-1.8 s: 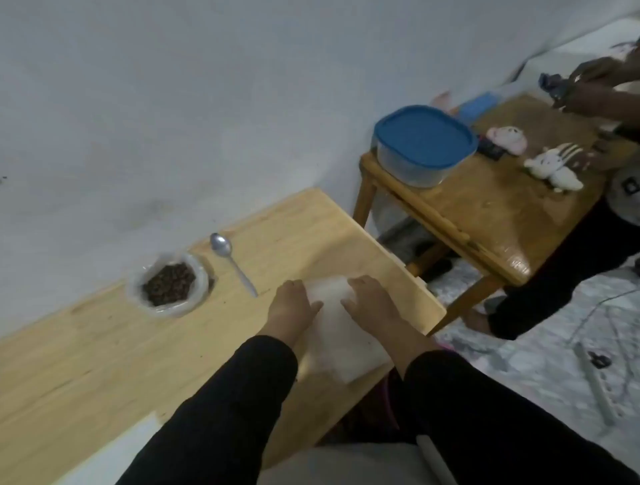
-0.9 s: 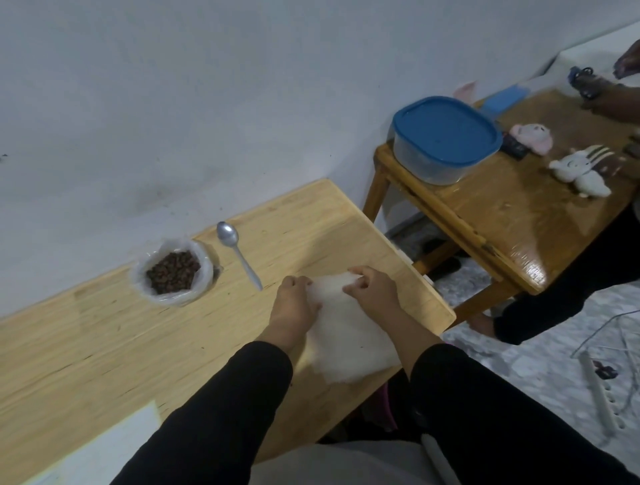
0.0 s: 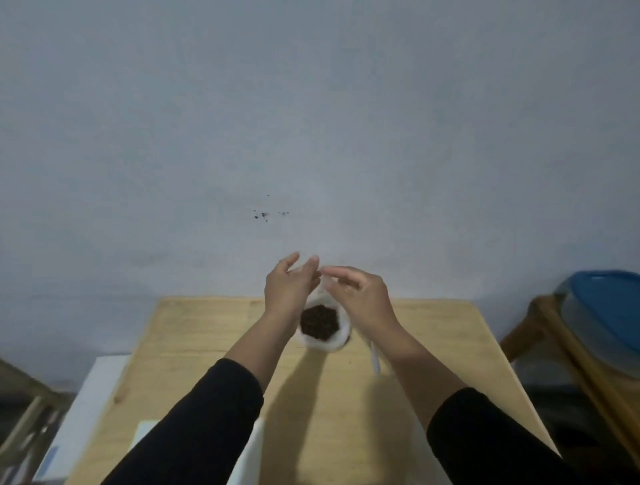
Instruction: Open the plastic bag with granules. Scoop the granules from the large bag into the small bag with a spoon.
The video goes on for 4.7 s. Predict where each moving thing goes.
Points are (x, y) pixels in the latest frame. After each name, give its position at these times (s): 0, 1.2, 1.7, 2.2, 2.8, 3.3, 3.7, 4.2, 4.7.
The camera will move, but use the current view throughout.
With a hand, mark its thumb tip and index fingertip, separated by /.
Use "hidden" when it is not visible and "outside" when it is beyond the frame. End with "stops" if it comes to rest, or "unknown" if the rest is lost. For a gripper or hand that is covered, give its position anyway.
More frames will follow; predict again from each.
small clear zip bag: (320, 298) (306, 305) (301, 302) (298, 303) (296, 304) (297, 305) (291, 304) (289, 302) (278, 297)
metal spoon: (374, 358) (374, 358) (374, 358) (374, 358) (374, 358) (374, 358) (372, 341) (370, 324) (363, 297)
left hand: (315, 257)/(302, 257) (304, 279)/(302, 285) (290, 287)/(291, 278) (316, 335)/(295, 256) (310, 331)/(295, 263) (302, 324)/(293, 270) (305, 324)/(275, 269) (302, 321)/(270, 270) (293, 315)/(254, 264)
right hand: (326, 281)/(320, 269) (308, 290)/(310, 290) (321, 288)/(311, 288) (305, 287)/(293, 278) (311, 291)/(289, 281) (312, 292)/(293, 280) (348, 299)/(343, 295) (374, 341)/(371, 346) (366, 315)/(363, 306)

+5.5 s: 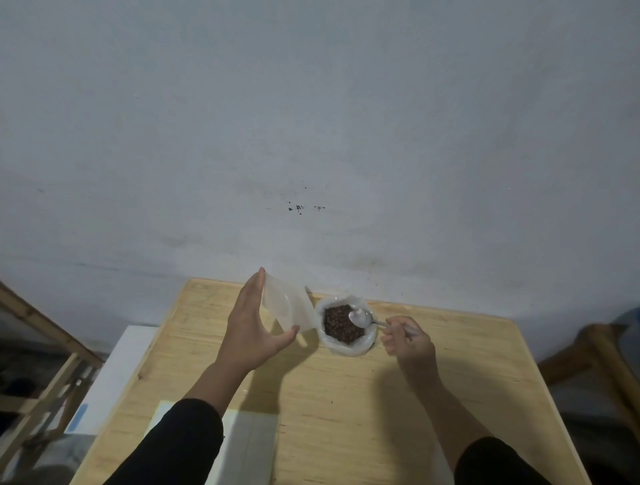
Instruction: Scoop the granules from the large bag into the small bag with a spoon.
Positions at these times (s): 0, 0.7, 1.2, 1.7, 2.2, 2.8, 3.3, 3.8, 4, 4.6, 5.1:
small clear zip bag: (289, 303) (302, 313) (320, 309) (319, 308) (299, 293) (306, 314) (311, 325) (314, 315) (317, 313) (310, 317) (310, 321)
metal spoon: (380, 324) (376, 332) (385, 301) (336, 299) (322, 290) (380, 314) (369, 337) (385, 315) (378, 305) (384, 321) (368, 338)
left hand: (297, 327)/(261, 266) (321, 337)/(289, 276) (332, 329)/(304, 272) (335, 322)/(304, 268) (314, 308)/(288, 255) (320, 333)/(295, 276) (330, 344)/(299, 288) (334, 334)/(299, 279) (335, 331)/(299, 278) (332, 339)/(294, 283) (335, 342)/(297, 286)
right hand: (393, 323)/(384, 325) (384, 331)/(378, 329) (406, 297)/(393, 298) (351, 301)/(337, 300) (333, 287)/(323, 290) (397, 309)/(383, 314) (377, 336)/(371, 334) (405, 314)/(393, 312) (398, 303)/(386, 302) (394, 318)/(381, 319) (372, 337)/(369, 336)

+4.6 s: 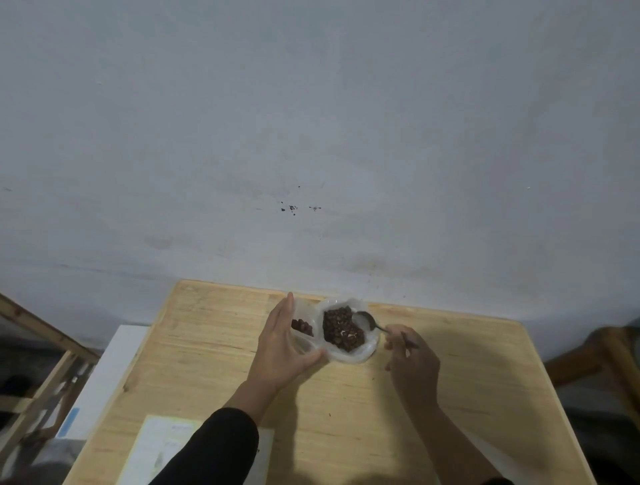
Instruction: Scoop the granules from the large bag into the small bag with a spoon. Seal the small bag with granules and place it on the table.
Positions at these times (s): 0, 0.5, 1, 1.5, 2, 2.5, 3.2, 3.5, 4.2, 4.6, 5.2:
small clear zip bag: (305, 326) (307, 327) (310, 323) (307, 323) (308, 324) (320, 315) (314, 316) (310, 317) (300, 337) (316, 346) (340, 385)
metal spoon: (385, 331) (368, 346) (380, 318) (337, 322) (412, 340) (401, 347) (397, 344) (400, 351) (409, 372) stops
left hand: (329, 350)/(288, 289) (332, 353)/(292, 292) (334, 345)/(294, 286) (331, 339)/(293, 282) (329, 342)/(285, 283) (329, 341)/(287, 282) (330, 340)/(288, 279) (332, 336)/(287, 273) (340, 350)/(294, 262) (313, 304)/(296, 274) (313, 283)/(307, 280)
right hand: (397, 329)/(382, 328) (372, 345)/(368, 344) (397, 321)/(390, 317) (353, 327)/(344, 320) (424, 352)/(422, 350) (407, 364)/(405, 364) (404, 365)/(402, 367) (377, 321)/(377, 322) (321, 320)/(327, 315) (348, 301)/(343, 300) (367, 292)/(363, 284)

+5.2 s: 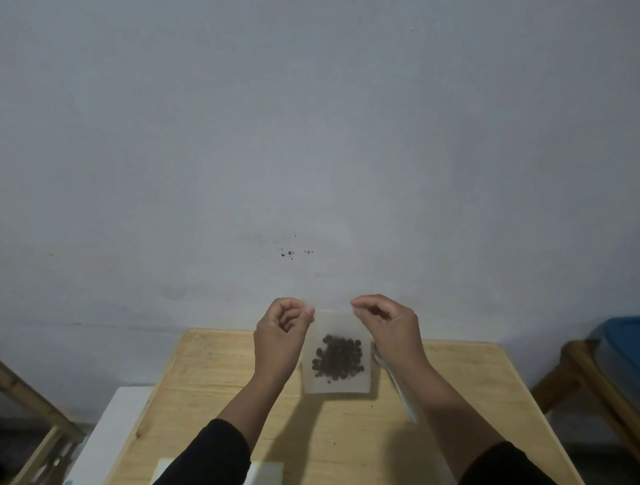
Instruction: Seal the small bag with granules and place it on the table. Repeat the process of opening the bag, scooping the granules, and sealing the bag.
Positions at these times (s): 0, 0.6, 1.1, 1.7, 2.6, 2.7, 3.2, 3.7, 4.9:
small clear zip bag: (337, 352) (337, 349) (334, 360) outside (332, 478) stops
small clear zip bag: hidden hidden hidden outside outside outside (481, 484) (384, 359) (336, 332)
left hand: (312, 306)/(307, 305) (321, 315)/(329, 314) (329, 325)/(329, 324) (315, 448)/(314, 427) (451, 468)/(433, 440) outside/(440, 447) (457, 453)/(443, 415) (369, 319)/(350, 302) (331, 316)/(334, 319)
right hand: (355, 310)/(351, 302) (346, 317)/(346, 312) (334, 325)/(334, 323) (338, 473)/(338, 462) (494, 477)/(505, 470) outside (499, 461)/(509, 436) (402, 342)/(399, 327) (347, 327)/(345, 310)

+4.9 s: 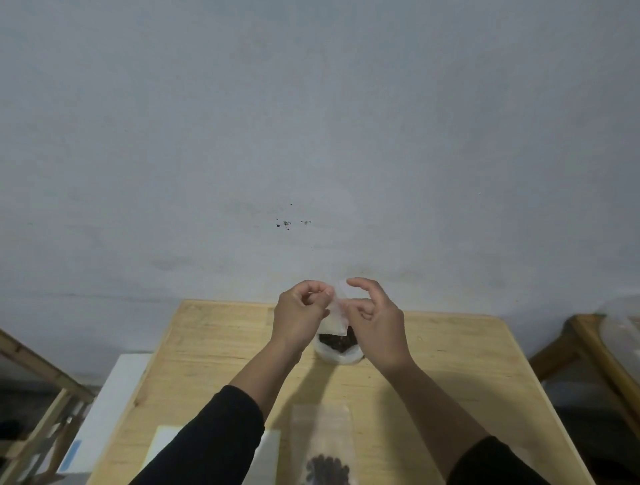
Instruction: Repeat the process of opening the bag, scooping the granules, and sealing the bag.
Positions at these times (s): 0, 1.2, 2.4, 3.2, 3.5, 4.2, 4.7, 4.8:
small clear zip bag: (333, 310) (331, 318) (299, 319) (303, 325) (299, 329) (308, 329) stops
metal spoon: hidden hidden hidden (391, 344) (371, 323) (363, 330) (364, 335) (361, 336)
left hand: (329, 291)/(332, 294) (315, 304)/(322, 284) (314, 337)/(288, 283) (317, 348)/(285, 294) (317, 350)/(284, 298) (327, 351)/(298, 302) stops
right hand: (346, 302)/(344, 285) (349, 308)/(343, 309) (374, 322)/(373, 313) (394, 359)/(390, 349) (379, 342)/(375, 333) (382, 333)/(375, 328) (381, 335)/(370, 336) (378, 336)/(367, 337)

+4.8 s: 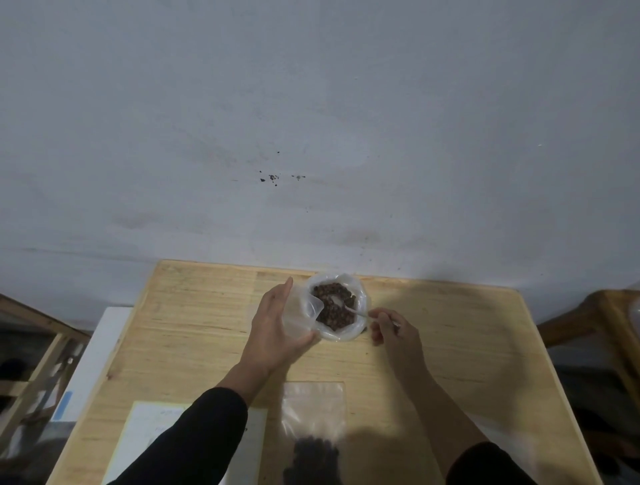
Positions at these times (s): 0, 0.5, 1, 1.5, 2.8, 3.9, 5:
metal spoon: (361, 314) (367, 317) (370, 299) (371, 296) (341, 300) (358, 329) (406, 308)
right hand: (380, 314)/(367, 316) (389, 315)/(374, 316) (401, 295)/(386, 298) (396, 296)/(380, 295) (369, 299)/(354, 300) (377, 333)/(363, 331) (421, 327)/(416, 317)

